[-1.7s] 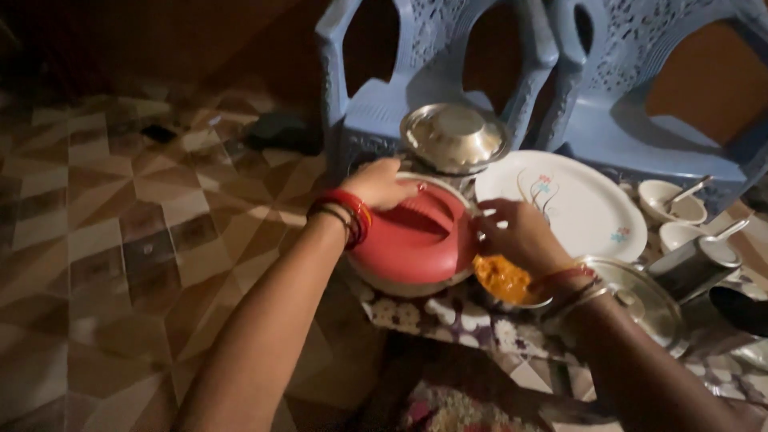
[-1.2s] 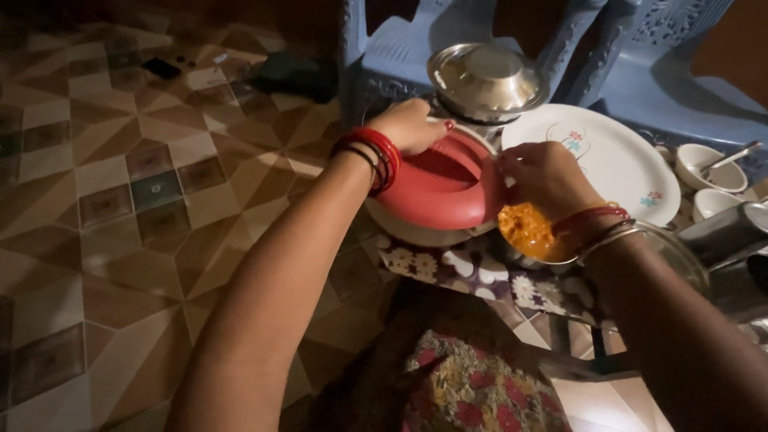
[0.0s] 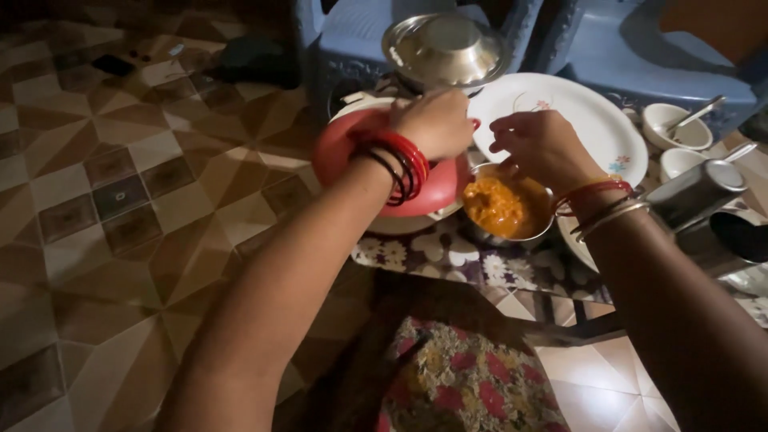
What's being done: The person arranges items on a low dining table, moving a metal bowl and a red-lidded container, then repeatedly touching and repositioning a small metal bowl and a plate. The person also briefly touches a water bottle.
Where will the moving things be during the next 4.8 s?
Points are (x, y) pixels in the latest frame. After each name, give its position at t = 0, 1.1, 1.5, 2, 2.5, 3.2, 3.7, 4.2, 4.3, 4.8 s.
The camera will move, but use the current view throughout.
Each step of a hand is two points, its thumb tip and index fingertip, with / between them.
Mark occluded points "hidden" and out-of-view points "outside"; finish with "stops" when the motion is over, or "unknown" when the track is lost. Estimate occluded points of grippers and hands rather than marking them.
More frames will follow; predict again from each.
cream casserole container with red lid: (389, 168) (373, 163) stops
left hand: (469, 123)/(456, 128) (502, 150)/(496, 144) (515, 174)/(515, 141) (514, 173)/(516, 121) (544, 182)/(546, 91) (561, 206)/(561, 124) (563, 212)/(573, 123) (563, 202)/(573, 119) (564, 201)/(569, 120) (560, 203)/(558, 127)
right hand: (502, 135)/(494, 128) (594, 176)/(583, 165) (589, 190)/(585, 168) (595, 186)/(591, 161) (593, 182)/(645, 115) (589, 197)/(670, 129) (587, 205)/(655, 143) (585, 194)/(630, 140) (584, 195)/(627, 142) (576, 200)/(605, 144)

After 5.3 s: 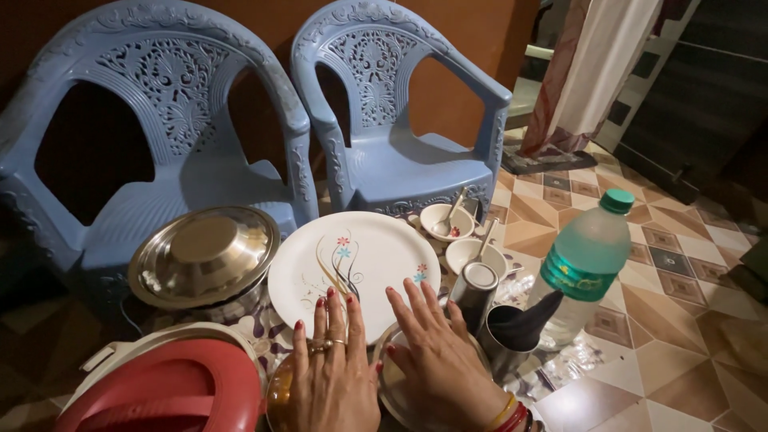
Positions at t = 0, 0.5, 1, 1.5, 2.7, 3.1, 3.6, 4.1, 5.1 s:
left hand: (377, 365)/(345, 294) (382, 371)/(347, 300) (369, 373)/(346, 309) (366, 368)/(359, 292) (368, 371)/(369, 320) (366, 375)/(358, 314) (368, 374)/(355, 310) (366, 378)/(343, 300) (362, 376)/(339, 300)
right hand: (392, 352)/(394, 290) (396, 360)/(393, 294) (389, 363)/(381, 300) (376, 368)/(360, 320) (362, 401)/(344, 378) (374, 390)/(346, 360) (372, 383)/(351, 367) (380, 367)/(359, 319) (378, 368)/(360, 320)

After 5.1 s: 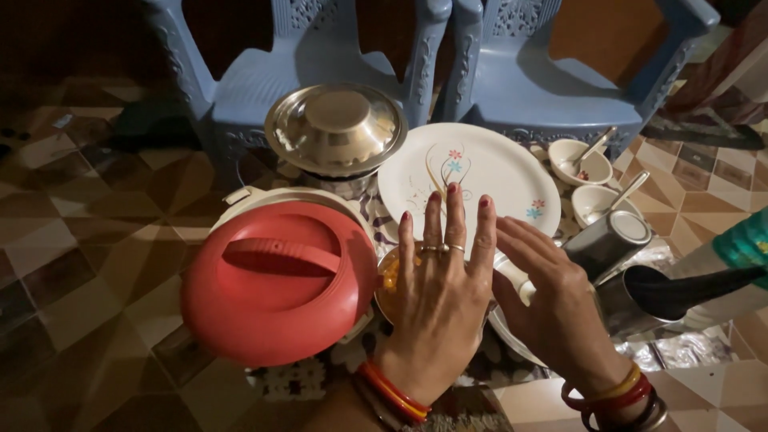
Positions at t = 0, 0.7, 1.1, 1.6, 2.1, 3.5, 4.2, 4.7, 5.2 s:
left hand: (473, 281)/(482, 196) (470, 277)/(474, 198) (465, 281)/(473, 201) (469, 278)/(472, 201) (476, 277)/(469, 204) (478, 275)/(476, 204) (485, 256)/(484, 179) (514, 232)/(463, 127) (525, 237)/(454, 121)
right hand: (492, 279)/(489, 226) (491, 285)/(486, 222) (494, 281)/(489, 222) (498, 275)/(488, 225) (504, 274)/(493, 225) (504, 272)/(496, 222) (500, 254)/(502, 191) (539, 226)/(553, 165) (543, 216)/(560, 150)

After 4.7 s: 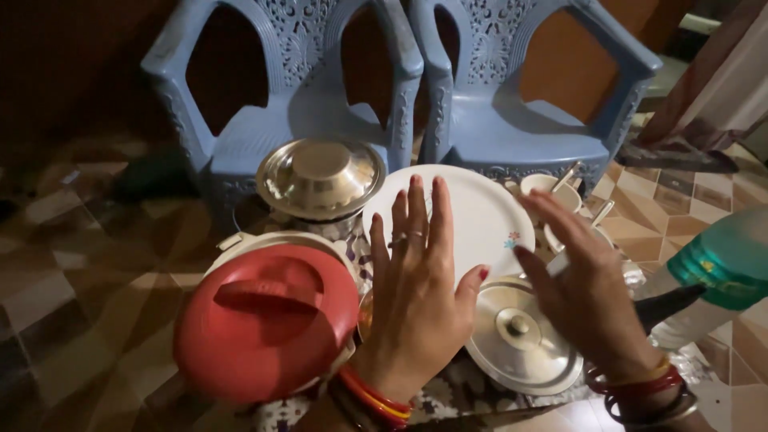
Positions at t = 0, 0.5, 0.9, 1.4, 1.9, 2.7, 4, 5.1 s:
left hand: (485, 269)/(430, 177) (494, 274)/(421, 173) (490, 280)/(420, 183) (483, 294)/(423, 195) (481, 292)/(424, 199) (479, 306)/(431, 216) (456, 389)/(409, 301) (440, 362)/(386, 295)
right hand: (511, 262)/(518, 205) (511, 253)/(519, 194) (500, 262)/(505, 205) (488, 272)/(495, 211) (482, 269)/(487, 212) (483, 276)/(477, 222) (473, 379)/(473, 287) (490, 382)/(468, 296)

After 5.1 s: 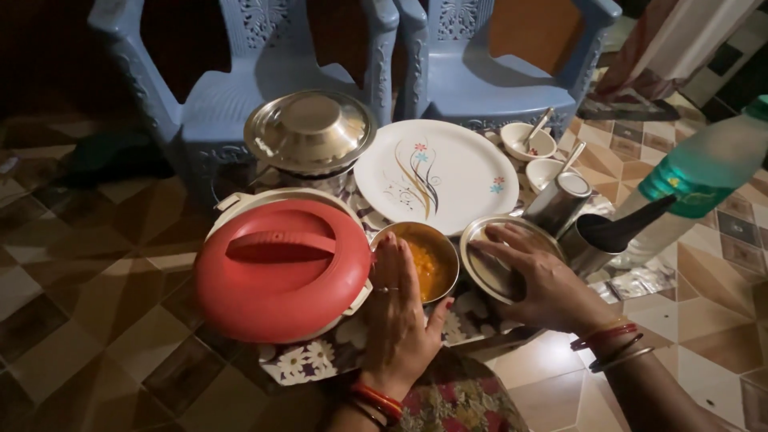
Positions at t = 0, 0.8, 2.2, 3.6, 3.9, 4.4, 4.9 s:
left hand: (451, 299)/(398, 240) (455, 302)/(409, 244) (473, 308)/(441, 249) (472, 306)/(446, 250) (479, 304)/(447, 249) (494, 295)/(455, 230) (483, 279)/(434, 216)
right hand: (496, 312)/(470, 237) (508, 329)/(519, 268) (589, 295)/(605, 271) (626, 220)/(693, 184) (620, 223)/(699, 187) (686, 225)/outside (614, 227)/(667, 194)

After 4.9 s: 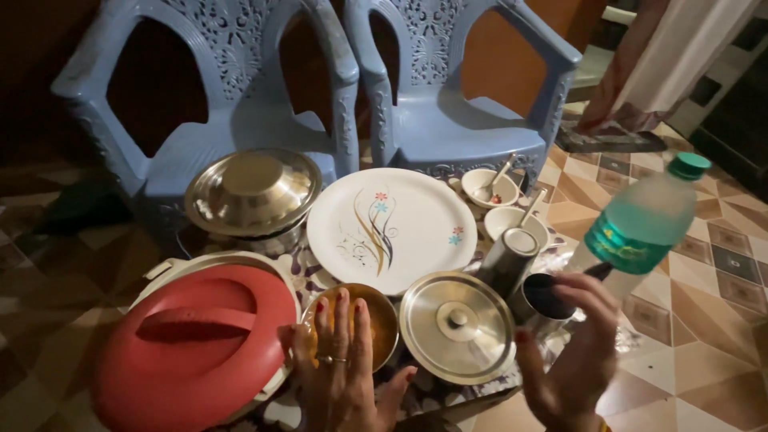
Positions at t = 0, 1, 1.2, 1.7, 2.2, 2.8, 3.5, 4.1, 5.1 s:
left hand: (412, 367)/(355, 302) (405, 372)/(363, 306) (406, 375)/(364, 305) (407, 365)/(365, 295) (412, 364)/(364, 290) (410, 364)/(362, 286) (418, 369)/(367, 287) (431, 373)/(379, 296) (419, 379)/(365, 301)
right hand: (529, 324)/(581, 290) (435, 306)/(432, 273) (438, 305)/(437, 272) (437, 304)/(435, 277) (438, 309)/(435, 279) (436, 310)/(435, 280) (435, 307)/(431, 280) (430, 315)/(425, 288) (436, 320)/(431, 292)

